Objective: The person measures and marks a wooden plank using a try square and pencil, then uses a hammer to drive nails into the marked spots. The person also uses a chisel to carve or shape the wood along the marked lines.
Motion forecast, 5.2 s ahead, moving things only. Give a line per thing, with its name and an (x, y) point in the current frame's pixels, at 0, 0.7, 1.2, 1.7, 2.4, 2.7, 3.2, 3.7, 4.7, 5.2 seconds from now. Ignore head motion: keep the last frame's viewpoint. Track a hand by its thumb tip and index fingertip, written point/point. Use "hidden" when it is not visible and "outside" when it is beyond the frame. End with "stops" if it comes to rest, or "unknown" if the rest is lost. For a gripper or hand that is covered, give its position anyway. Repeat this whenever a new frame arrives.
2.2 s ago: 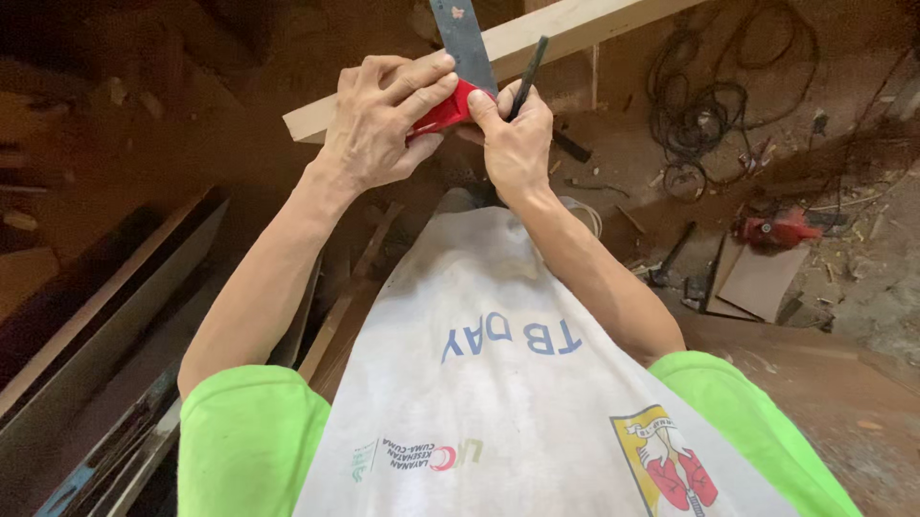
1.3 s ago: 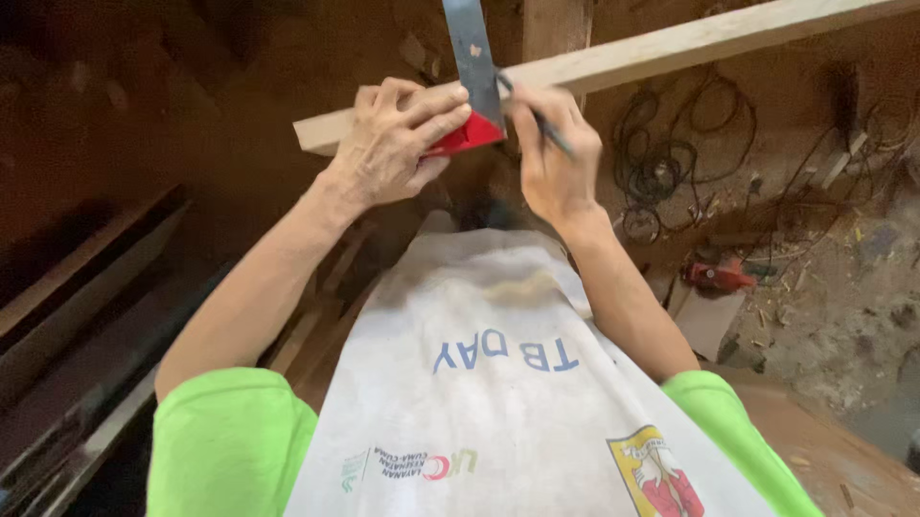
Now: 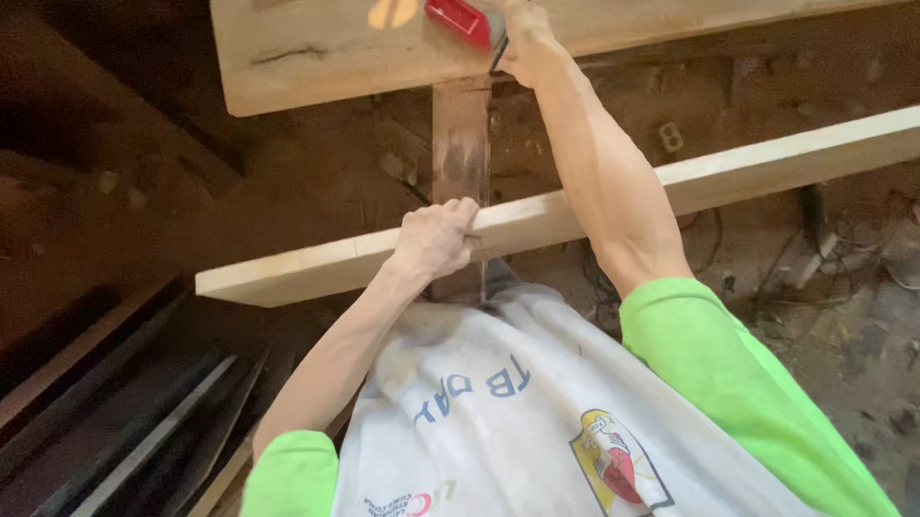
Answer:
try square with red handle: (471, 23) outside stops
dark pencil: (499, 55) (515, 26) (527, 3) stops
long pale wooden plank: (553, 215) (521, 128) (629, 31) (629, 31) (629, 31) (629, 31) (629, 31) (629, 31) (649, 144) (760, 95)
claw hammer: (608, 382) (608, 382) (608, 382) (608, 382) (608, 382) (608, 382) (634, 395) (787, 370) (622, 158) (755, 172)
left hand: (471, 235)/(465, 216) (467, 242)/(478, 189) (581, 311)/(589, 307) (648, 310)/(648, 298) (721, 368)/(704, 354) (662, 356)/(652, 350) (643, 335)/(633, 324) (813, 384)/(791, 377) (589, 178)/(562, 138) (627, 158)/(592, 138)
right hand: (489, 14)/(498, 20) (568, 285)/(566, 279) (608, 359)/(604, 353) (709, 396)/(707, 392) (651, 371)/(642, 375) (620, 353)/(612, 366) (642, 378)/(634, 373) (748, 385)/(752, 372) (602, 175)/(599, 182) (736, 152)/(723, 164)

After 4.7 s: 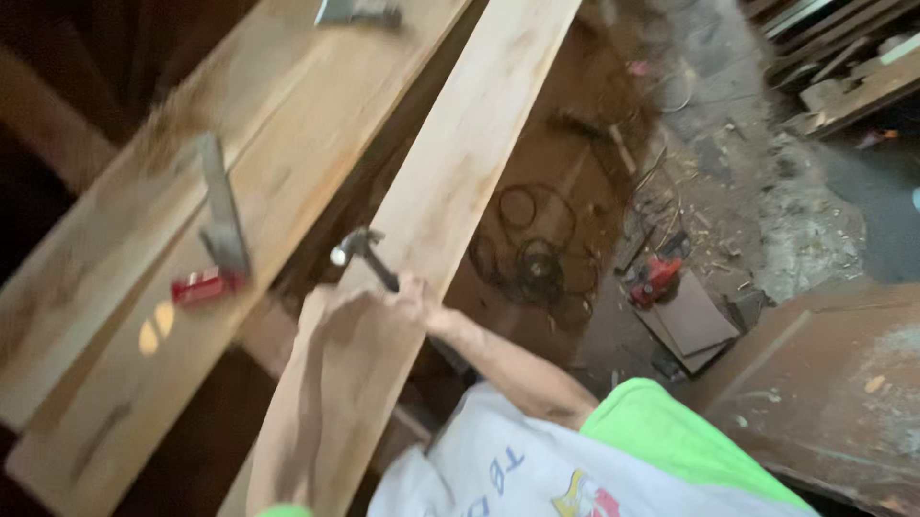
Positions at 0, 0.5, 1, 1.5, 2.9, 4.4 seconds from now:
long pale wooden plank: (431, 215) (445, 138) (366, 222) (354, 258) (334, 265) (374, 235)
claw hammer: (381, 271) (421, 224) (379, 269) outside outside (236, 442)
left hand: (377, 303)/(338, 296) (368, 279)/(326, 296) (335, 272)/(293, 274) outside outside (220, 464)/(183, 463)
right hand: (383, 292)/(391, 295) (396, 228)/(406, 235) (384, 271)/(377, 255) (235, 508)/(237, 485) outside (262, 407)/(287, 399)

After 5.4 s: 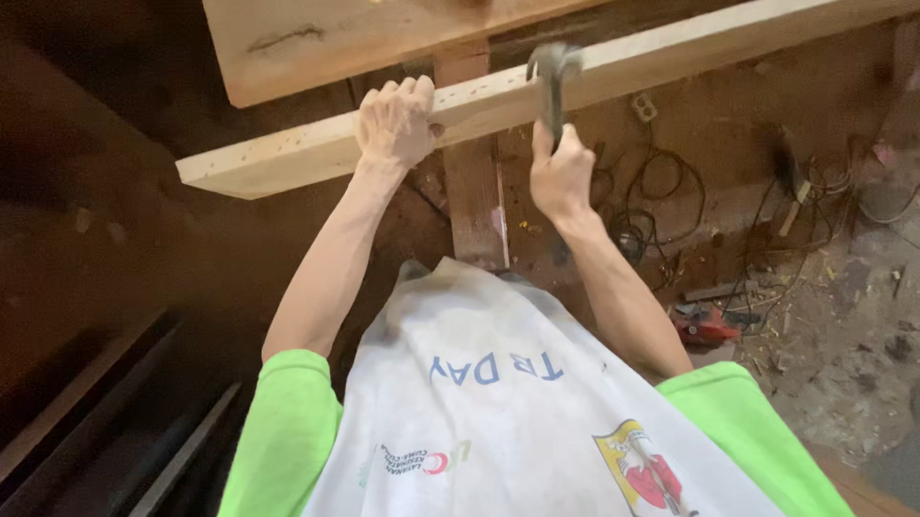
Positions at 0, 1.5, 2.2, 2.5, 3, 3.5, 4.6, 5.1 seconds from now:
long pale wooden plank: (589, 75) (609, 69) (605, 73) (618, 66) (640, 63) (673, 54) (631, 66) (717, 46)
claw hammer: (553, 118) (768, 70) (848, 79) (915, 49) (755, 68) (860, 38) outside outside
left hand: (434, 127)/(422, 103) (530, 95)/(525, 70) (559, 100)/(554, 70) (571, 89)/(570, 60) (603, 79)/(603, 51) (639, 67)/(648, 37) (714, 46)/(722, 21) (776, 33)/(788, 3)
right hand: (565, 109)/(563, 122) (730, 92)/(706, 104) (804, 66)/(780, 75) (793, 66)/(757, 95) (789, 61)/(757, 88) (842, 59)/(802, 84) outside/(878, 63) outside

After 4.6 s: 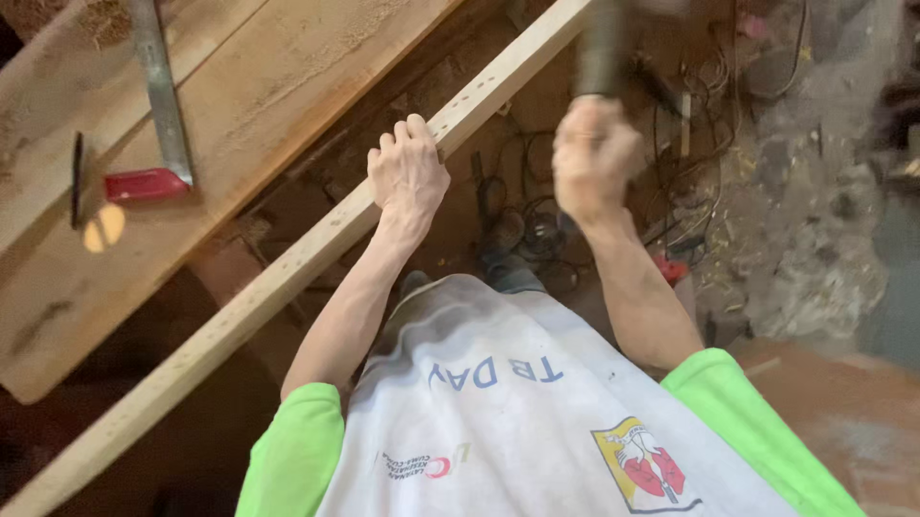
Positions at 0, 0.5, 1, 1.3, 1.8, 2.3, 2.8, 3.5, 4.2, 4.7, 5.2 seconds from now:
long pale wooden plank: (352, 218) (431, 150) (521, 57) (551, 38) (504, 85) (527, 62) (562, 34) outside outside outside outside
claw hammer: (598, 83) (705, 43) (645, 12) (672, 7) outside outside outside outside outside outside outside
left hand: (428, 153)/(416, 135) (487, 105)/(474, 82) (496, 87)/(478, 57) (527, 64)/(514, 42) (562, 32)/(562, 7) outside outside outside outside outside outside
right hand: (575, 118)/(556, 146) (656, 65)/(655, 76) (670, 21)/(655, 60) outside/(688, 40) outside/(700, 33) outside/(735, 2) outside outside outside outside outside

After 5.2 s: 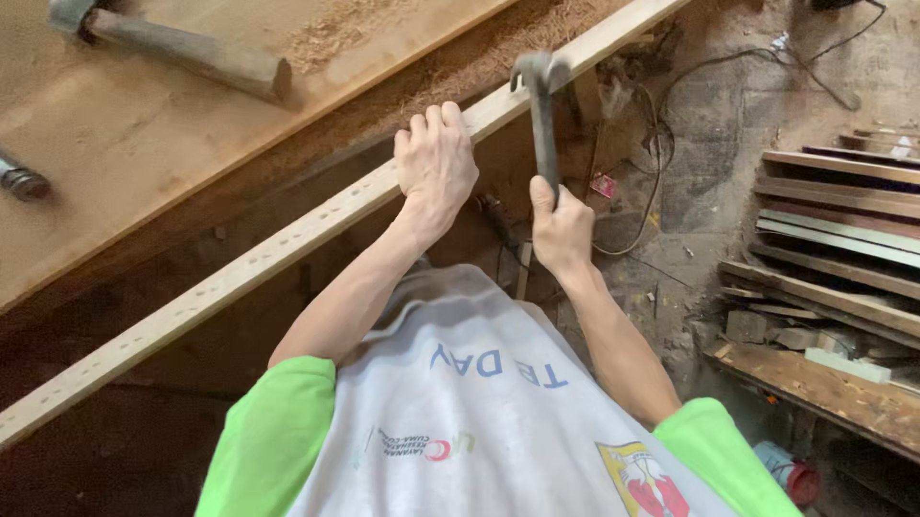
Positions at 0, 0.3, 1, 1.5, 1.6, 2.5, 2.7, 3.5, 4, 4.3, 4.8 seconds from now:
long pale wooden plank: (359, 198) (353, 203) (392, 182) (443, 143) (449, 141) (515, 86) (513, 94) (578, 42) (628, 14) (657, 1) outside
claw hammer: (545, 151) (665, 145) (739, 101) (698, 48) (763, 16) outside outside outside outside outside outside
left hand: (449, 150)/(446, 129) (467, 135)/(461, 122) (502, 115)/(498, 98) (550, 80)/(547, 53) (553, 73)/(550, 46) (619, 29)/(623, 7) (626, 26)/(626, 5) outside outside outside outside
right hand: (557, 174)/(553, 211) (602, 155)/(587, 197) (695, 134)/(658, 164) (708, 74)/(687, 123) (754, 60)/(717, 101) (829, 24)/(774, 67) (782, 11)/(744, 61) outside/(822, 25) outside outside outside

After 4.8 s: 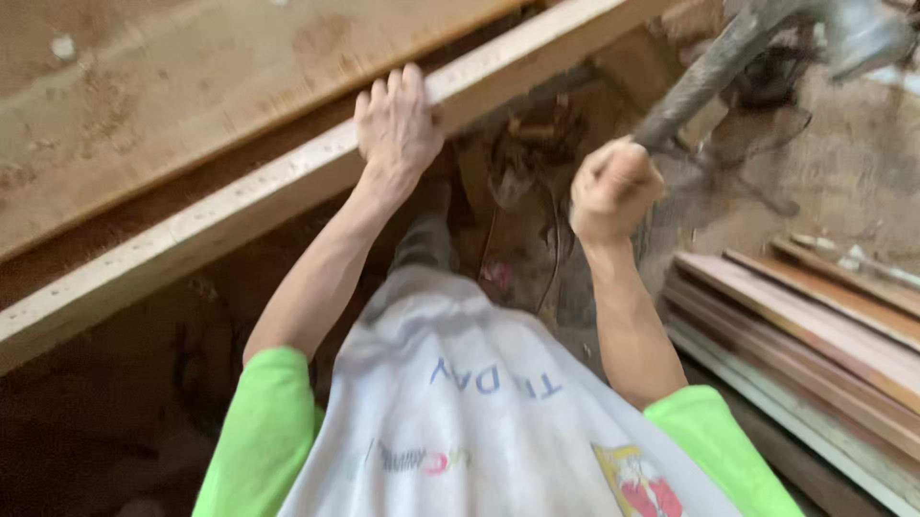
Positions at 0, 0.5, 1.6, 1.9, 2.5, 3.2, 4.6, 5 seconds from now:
long pale wooden plank: (309, 172) (375, 143) (438, 98) (460, 89) (483, 80) (549, 36) outside outside
claw hammer: (693, 89) (606, 83) outside outside outside outside outside outside
left hand: (427, 123)/(409, 95) (508, 72)/(500, 46) (575, 43)/(562, 16) (578, 44)/(567, 10) (612, 14)/outside outside outside outside
right hand: (602, 164)/(580, 189) (624, 109)/(611, 146) outside/(746, 28) outside/(758, 24) outside/(721, 35) outside/(780, 8) outside outside

